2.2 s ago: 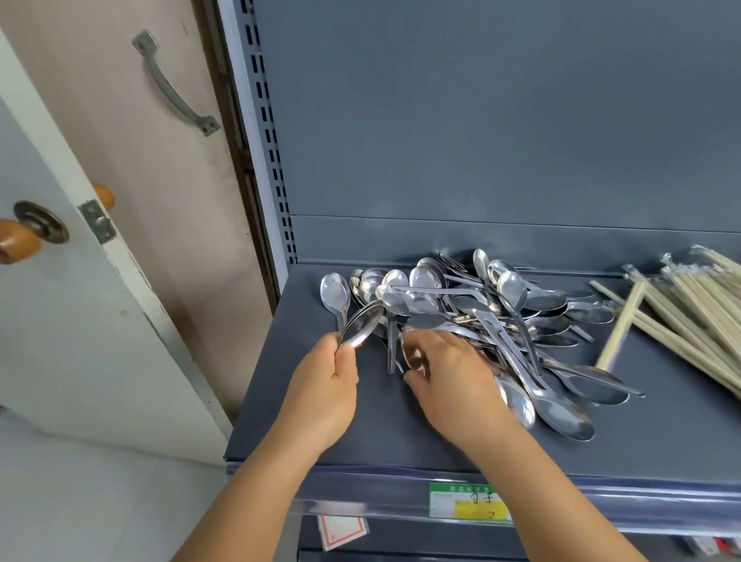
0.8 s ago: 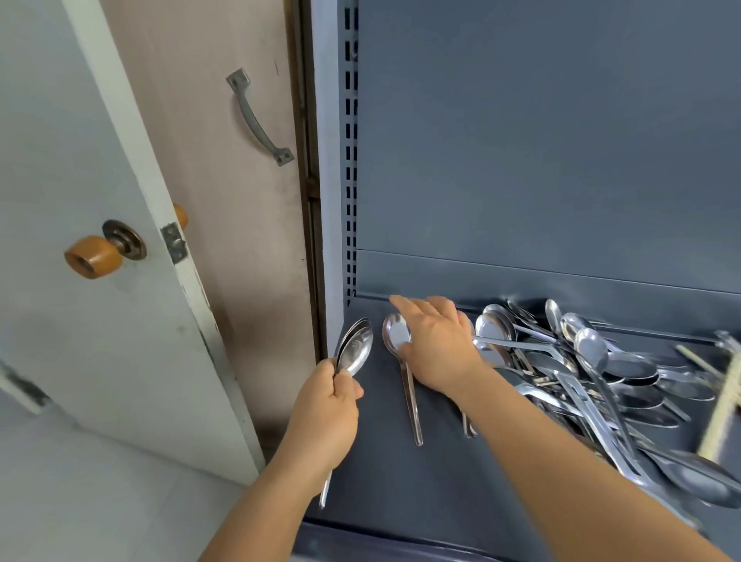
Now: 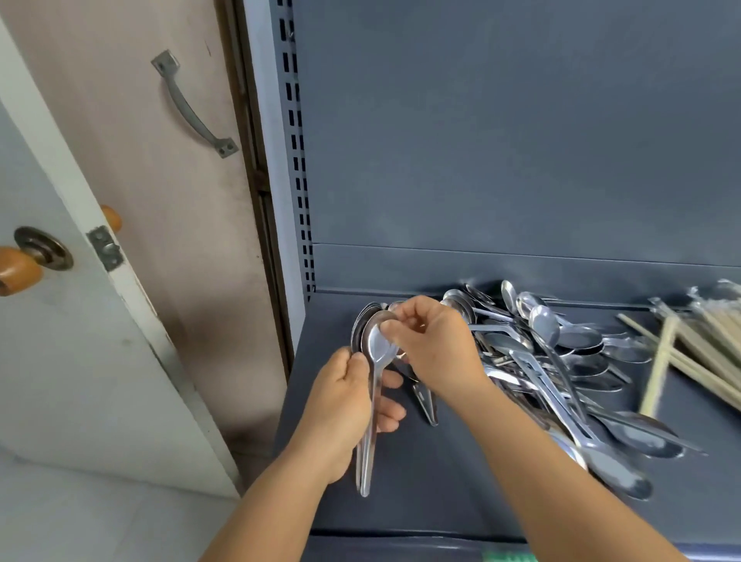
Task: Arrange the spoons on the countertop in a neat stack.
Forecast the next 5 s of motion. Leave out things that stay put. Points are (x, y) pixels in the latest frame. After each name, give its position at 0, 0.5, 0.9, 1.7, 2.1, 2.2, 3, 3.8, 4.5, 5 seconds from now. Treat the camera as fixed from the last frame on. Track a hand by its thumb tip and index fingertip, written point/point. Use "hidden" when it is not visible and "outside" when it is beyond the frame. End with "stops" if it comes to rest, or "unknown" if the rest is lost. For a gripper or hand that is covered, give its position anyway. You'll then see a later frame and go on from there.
stack of steel spoons: (362, 371) (372, 381) (389, 388) (452, 353) (450, 387) (427, 388) (402, 400) (456, 401) (450, 409) (416, 404)
steel spoon: hidden (456, 369) (465, 373) (493, 364) (458, 378) hidden hidden hidden hidden hidden
steel spoon: (563, 465) (563, 465) (563, 465) (563, 465) (563, 465) (502, 445) (535, 430) (517, 441) hidden hidden
steel spoon: hidden hidden hidden (545, 485) (545, 485) (545, 485) (545, 485) (545, 485) (531, 481) (504, 455)
left hand: (357, 353)/(384, 355) (372, 370)/(395, 371) (390, 381)/(408, 383) (456, 337)/(480, 347) (451, 370)/(459, 392) (427, 376)/(432, 394) (402, 398)/(422, 395) (467, 388)/(482, 408) (463, 400)/(470, 404) (431, 396)/(437, 403)
right hand: (382, 323)/(387, 326) (460, 365)/(442, 346) (465, 374)/(461, 367) (504, 316)/(496, 317) (478, 370)/(474, 365) (485, 405)/(457, 391) (483, 361)/(463, 360) (484, 396)/(494, 405) (560, 467)/(491, 435) (495, 425)/(470, 416)

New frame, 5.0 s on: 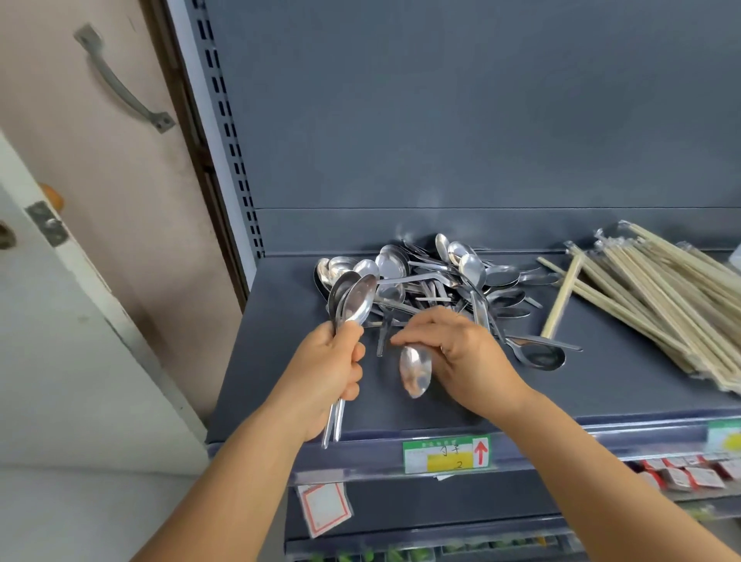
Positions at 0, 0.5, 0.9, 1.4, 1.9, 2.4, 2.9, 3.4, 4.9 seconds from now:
stack of steel spoons: (345, 331) (360, 306) (349, 303) (336, 306) (328, 306) (291, 308) (304, 309) (306, 303) (304, 329)
steel spoon: (416, 362) (397, 293) (358, 301) hidden hidden hidden hidden hidden hidden
steel spoon: hidden hidden hidden hidden hidden (367, 281) (359, 297) (374, 276) hidden
left hand: (357, 323)/(364, 330) (369, 294)/(384, 311) (352, 291)/(371, 310) (327, 280)/(352, 309) (326, 281)/(351, 302) (288, 300)/(310, 310) (303, 301)/(323, 310) (304, 297)/(327, 302) (303, 322)/(322, 328)
right hand: (410, 341)/(393, 338) (393, 285)/(395, 292) (350, 299)/(367, 298) (357, 269)/(342, 254) (338, 257)/(333, 266) (374, 276)/(361, 272) (347, 289)/(344, 278) (360, 244)/(354, 250) (390, 325)/(354, 326)

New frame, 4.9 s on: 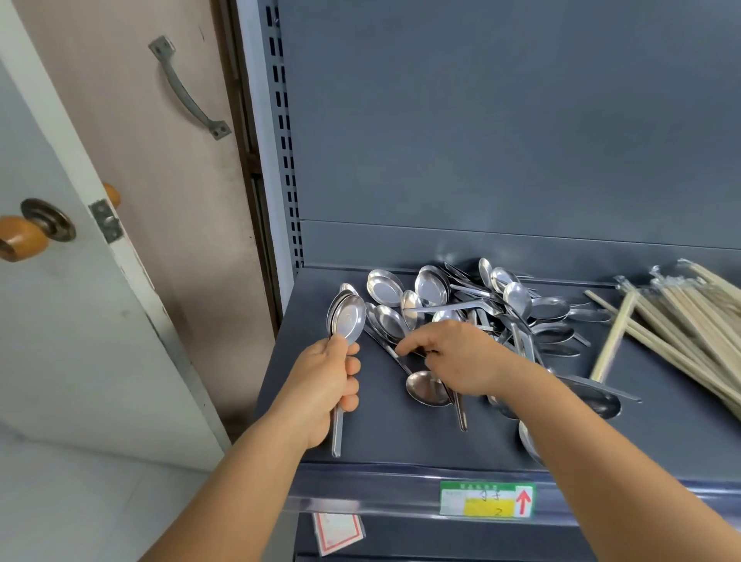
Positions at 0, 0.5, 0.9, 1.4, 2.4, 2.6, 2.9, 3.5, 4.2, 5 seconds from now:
stack of steel spoons: (343, 348) (342, 352) (345, 352) (353, 344) (320, 348) (317, 352) (319, 353) (316, 353) (304, 351) (325, 347)
steel spoon: (433, 387) (439, 402) (431, 366) (379, 343) hidden hidden hidden hidden hidden hidden
steel spoon: hidden hidden hidden hidden (384, 335) (378, 344) (394, 365) (376, 365) hidden hidden
steel spoon: hidden hidden hidden hidden (391, 365) (391, 365) (391, 365) (391, 365) (362, 358) (334, 352)
left hand: (343, 340)/(361, 348) (341, 343)/(359, 352) (344, 345)/(364, 351) (355, 327)/(381, 331) (318, 336)/(338, 344) (315, 337)/(333, 346) (314, 338)/(335, 344) (314, 336)/(333, 345) (304, 337)/(324, 346) (328, 327)/(352, 337)
right hand: (430, 351)/(393, 348) (419, 405)/(402, 394) (406, 339)/(407, 347) (376, 295)/(376, 292) (370, 345)/(349, 315) (363, 351)/(353, 337) (370, 337)/(377, 340) (360, 332)/(368, 329) (355, 359)/(340, 339) (341, 314)/(352, 324)

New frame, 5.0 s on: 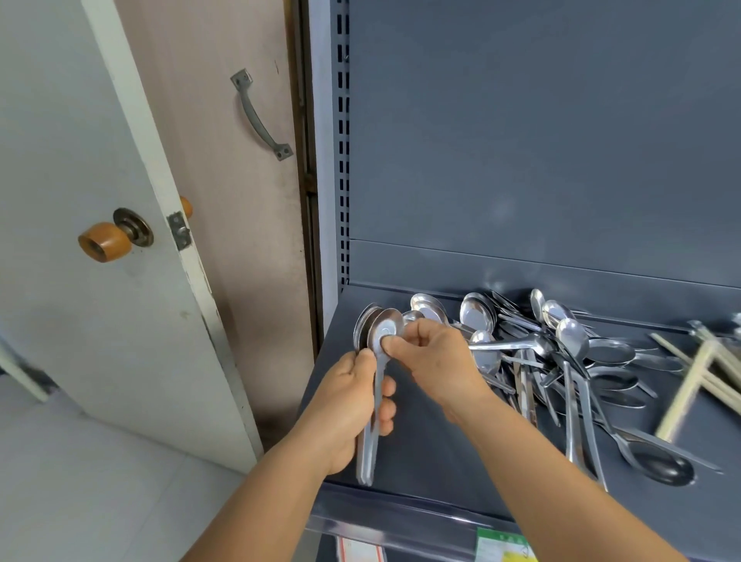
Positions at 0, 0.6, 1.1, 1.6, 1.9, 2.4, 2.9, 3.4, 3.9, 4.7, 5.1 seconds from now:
stack of steel spoons: (366, 369) (344, 357) (349, 356) (343, 355) (369, 360) (378, 364) (377, 374) (358, 370) (371, 364) (357, 358) (343, 346)
steel spoon: (395, 347) (390, 351) (404, 358) (386, 347) (390, 366) hidden hidden hidden hidden hidden hidden
steel spoon: hidden hidden hidden hidden hidden (443, 360) (430, 374) (425, 380) (394, 365) hidden hidden
steel spoon: hidden hidden hidden hidden hidden (427, 330) (427, 330) (427, 330) (416, 325) (400, 318) (391, 322)
left hand: (371, 349)/(393, 361) (362, 336)/(357, 351) (359, 339)/(363, 359) (351, 332)/(361, 355) (380, 332)/(396, 358) (388, 345)/(388, 368) (392, 357)/(387, 372) (363, 349)/(370, 373) (378, 336)/(395, 371) (369, 349)/(367, 366) (346, 341)/(361, 349)
right hand: (384, 337)/(395, 349) (394, 356)/(377, 334) (396, 327)/(409, 312) (378, 314)/(378, 314) (383, 333)/(389, 344) (440, 355)/(439, 352) (426, 374)/(432, 347) (409, 348)/(424, 364) (389, 335)/(405, 327) (409, 311)/(402, 327) (393, 317)/(385, 311)

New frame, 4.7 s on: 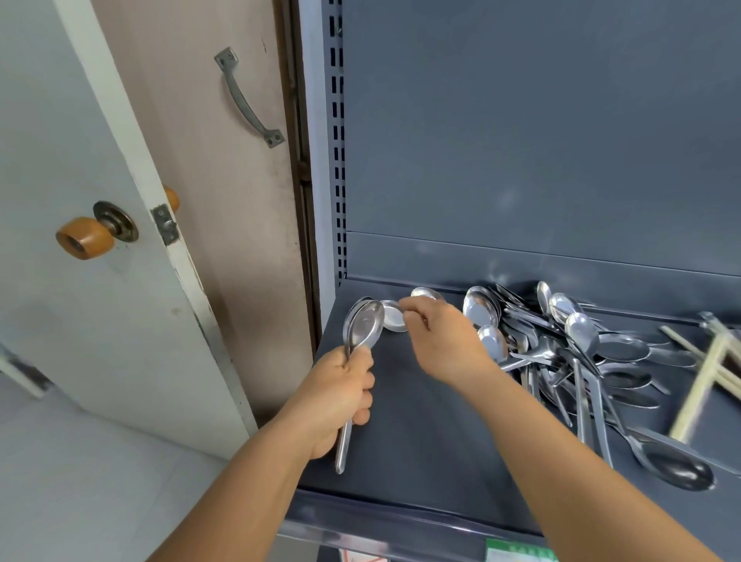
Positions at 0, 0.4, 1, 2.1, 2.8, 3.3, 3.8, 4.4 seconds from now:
stack of steel spoons: (357, 359) (343, 347) (373, 328) (381, 319) (395, 328) (403, 297) (407, 299) (397, 302)
steel spoon: (403, 317) (392, 320) (387, 323) hidden hidden hidden hidden hidden
steel spoon: (428, 297) hidden hidden (454, 277) hidden hidden hidden hidden
left hand: (369, 350)/(367, 368) (345, 341)/(361, 349) (377, 312)/(398, 323) (380, 304)/(397, 319) (399, 322)/(397, 341) (393, 296)/(399, 281) (399, 300)/(398, 272) (451, 329)/(447, 306)
right hand: (411, 308)/(404, 325) (394, 313)/(385, 307) (392, 295)/(396, 297) (460, 244)/(456, 248) (420, 305)/(419, 296) (435, 280)/(435, 281) (434, 280)/(441, 269) (484, 349)/(476, 331)

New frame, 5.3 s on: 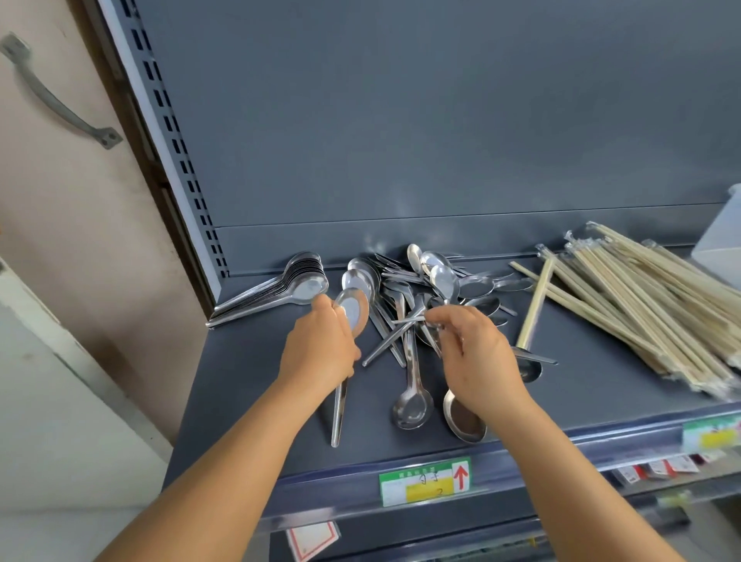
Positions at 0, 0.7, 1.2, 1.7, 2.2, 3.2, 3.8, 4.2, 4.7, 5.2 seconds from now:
steel spoon: (346, 348) (373, 337) (360, 344) (310, 349) (306, 314) (373, 350) (352, 355) (329, 347) (323, 338) (333, 323)
steel spoon: (412, 382) (412, 382) (412, 394) (355, 375) (322, 331) hidden hidden hidden hidden hidden
steel spoon: (460, 403) (460, 403) (460, 403) hidden hidden (457, 403) (423, 408) (382, 385) (358, 341) (331, 292)
left hand: (339, 324)/(336, 318) (370, 329)/(382, 331) (357, 335)/(371, 331) (301, 342)/(318, 337) (300, 308)/(328, 296) (370, 340)/(388, 350) (348, 344)/(369, 347) (325, 336)/(347, 338) (318, 322)/(344, 321) (326, 299)/(350, 307)
right hand: (447, 330)/(425, 316) (478, 348)/(457, 324) (429, 390)/(393, 376) (361, 372)/(352, 371) (315, 307)/(304, 305) (451, 402)/(420, 384) (408, 383)/(387, 368) (382, 376)/(360, 359) (360, 321)/(362, 323) (338, 296)/(357, 310)

